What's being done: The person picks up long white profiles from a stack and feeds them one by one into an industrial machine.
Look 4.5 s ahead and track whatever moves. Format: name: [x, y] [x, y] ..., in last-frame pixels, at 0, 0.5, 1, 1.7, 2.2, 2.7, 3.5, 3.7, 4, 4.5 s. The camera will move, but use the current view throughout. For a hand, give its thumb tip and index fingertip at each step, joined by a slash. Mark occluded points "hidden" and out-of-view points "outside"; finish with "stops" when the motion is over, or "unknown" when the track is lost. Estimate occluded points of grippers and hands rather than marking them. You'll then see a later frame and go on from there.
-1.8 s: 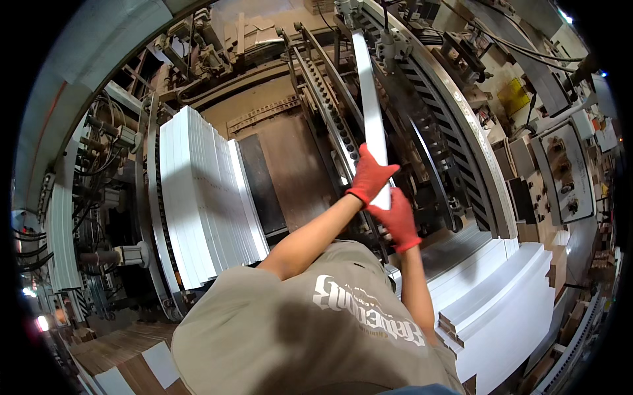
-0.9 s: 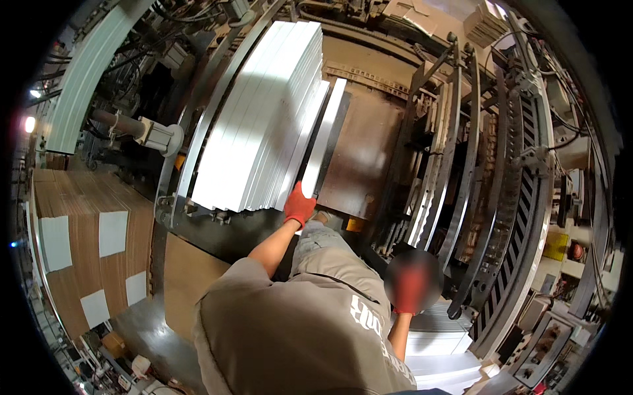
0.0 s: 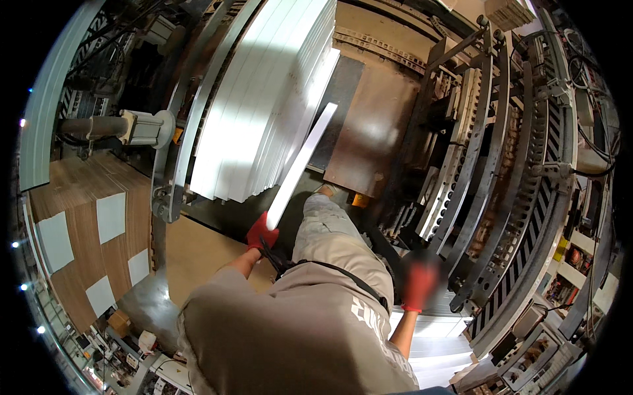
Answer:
long white profile: [300, 163] [320, 106] [314, 111] hidden hidden hidden hidden hidden hidden hidden
long white profile: hidden hidden hidden hidden hidden [427, 351] [452, 384] [450, 392] [420, 374] [469, 253]
left hand: [277, 228]/[266, 212] [309, 166]/[301, 154] [311, 173]/[302, 163] [459, 200]/[461, 189] [447, 193]/[453, 172] [450, 194]/[456, 177] [433, 315]/[467, 309] [411, 341]/[447, 342] [424, 287]/[441, 283] [475, 201]/[499, 188]
right hand: [412, 270]/[416, 265] [410, 272]/[422, 262] [413, 272]/[416, 264] [427, 318]/[430, 323] [392, 348]/[393, 354] [392, 349]/[393, 355] [427, 357]/[433, 364] [449, 385]/[455, 386] outside [434, 363]/[434, 361]

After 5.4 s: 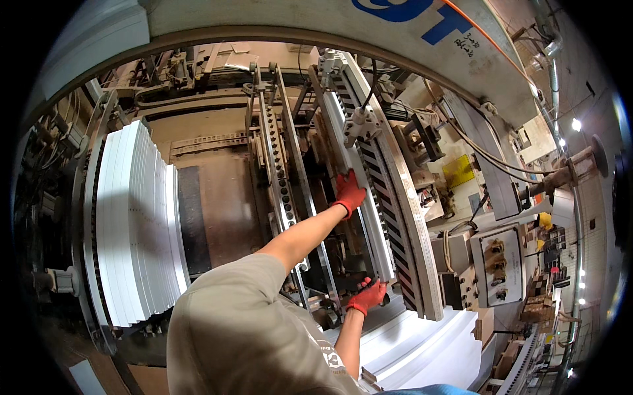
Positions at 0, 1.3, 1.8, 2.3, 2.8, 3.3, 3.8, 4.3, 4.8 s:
long white profile: [359, 178] [355, 193] [355, 193] [355, 193] [355, 193] [355, 193] [355, 193] [350, 196] [299, 185]
left hand: [363, 190]/[350, 169] [351, 194]/[353, 202] [354, 198]/[356, 205] [358, 205]/[361, 213] [357, 205]/[358, 219] [357, 202]/[357, 212] [355, 234]/[358, 242] [370, 247]/[371, 249] [305, 255]/[298, 239]
right hand: [379, 281]/[378, 279] [325, 301]/[335, 293] [327, 300]/[336, 294] [330, 300]/[336, 297] [330, 301]/[338, 298] [342, 294]/[350, 290] [359, 272]/[374, 267] [362, 281]/[362, 278] [325, 297]/[331, 289]

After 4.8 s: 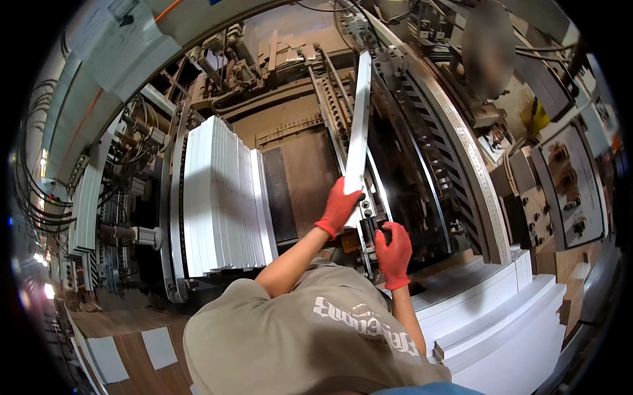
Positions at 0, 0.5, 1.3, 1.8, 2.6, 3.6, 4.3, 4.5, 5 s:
long white profile: [358, 136] [273, 161] [261, 229] [254, 204] [255, 187] hidden hidden hidden hidden
long white profile: hidden hidden hidden hidden hidden [499, 330] [545, 329] [523, 344] [432, 269]
left hand: [360, 193]/[355, 179] [281, 231]/[271, 227] [271, 280]/[265, 280] [265, 256]/[260, 255] [275, 235]/[263, 233] [354, 178]/[347, 161] [384, 265]/[404, 230] [392, 277]/[415, 258] [345, 141]/[352, 137]
right hand: [380, 235]/[387, 227] [388, 234]/[398, 222] [399, 238]/[406, 235] [399, 237]/[404, 238] [393, 234]/[398, 234] [450, 340]/[459, 346] [443, 297]/[461, 298] [492, 321]/[511, 316] [472, 386]/[477, 383]

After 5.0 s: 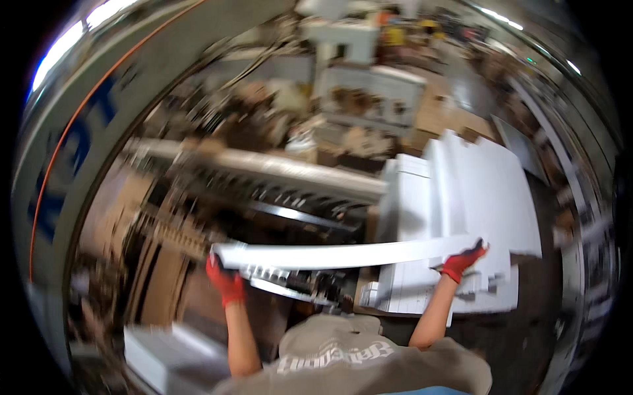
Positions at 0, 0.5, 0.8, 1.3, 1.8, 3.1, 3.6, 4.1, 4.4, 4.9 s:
long white profile: [351, 256] [280, 216] [258, 201] [240, 187] [249, 190] [259, 200] stops
left hand: [214, 256]/[215, 249] [256, 214]/[245, 215] [256, 206]/[243, 200] [241, 190]/[226, 188] [264, 199]/[270, 196] [260, 201]/[269, 199] [258, 200]/[269, 199] [257, 201]/[269, 198] [284, 220]/[292, 225] [290, 215]/[299, 216]
right hand: [483, 245]/[484, 239] [406, 229]/[397, 231] [368, 220]/[360, 222] [336, 212]/[333, 214] [329, 220]/[328, 212] [320, 274]/[315, 260] [322, 276]/[320, 262] [314, 243]/[323, 230] [308, 238]/[316, 225] [315, 234]/[318, 225]

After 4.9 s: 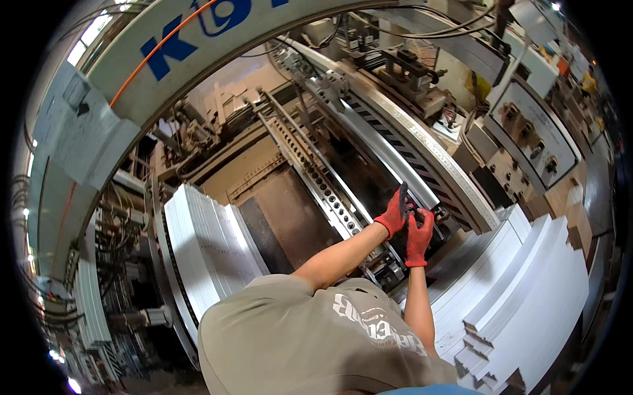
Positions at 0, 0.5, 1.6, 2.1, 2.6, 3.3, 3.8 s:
long white profile: [388, 153] [346, 161] [239, 250] [240, 252] hidden hidden hidden
left hand: [401, 185]/[408, 192] [378, 201]/[365, 199] [270, 290]/[260, 289] [267, 291]/[254, 291] [304, 203]/[290, 199] [334, 213]/[316, 197] [343, 213]/[324, 195]
right hand: [411, 217]/[418, 212] [396, 246]/[397, 240] [390, 249]/[397, 242] [386, 250]/[392, 242] [414, 255]/[416, 255] [478, 313]/[489, 311] [479, 293]/[478, 296]

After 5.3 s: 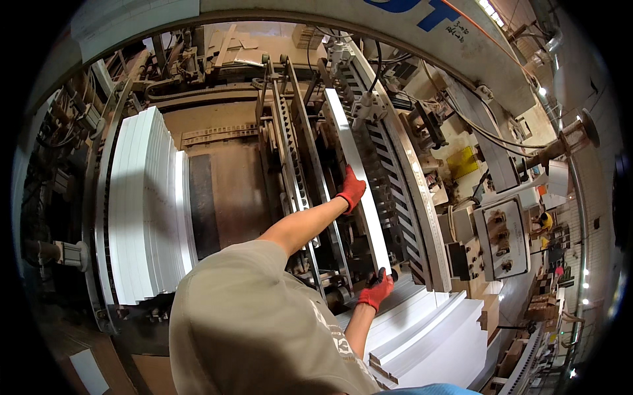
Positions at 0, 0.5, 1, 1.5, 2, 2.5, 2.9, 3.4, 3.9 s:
long white profile: [360, 178] [370, 171] [371, 169] [365, 178] stops
left hand: [362, 182]/[349, 166] [373, 178]/[359, 159] [370, 176]/[359, 167] [369, 198]/[372, 207] [376, 197]/[376, 204] [366, 194]/[369, 203] [370, 197]/[370, 204] [369, 202]/[372, 208] [368, 203]/[373, 209]
right hand: [386, 271]/[388, 273] [387, 261]/[387, 260] [383, 255]/[382, 257] [353, 266]/[362, 258] [334, 275]/[341, 265] [336, 275]/[343, 264] [338, 275]/[345, 267] [339, 277]/[347, 270] [356, 270]/[364, 265]

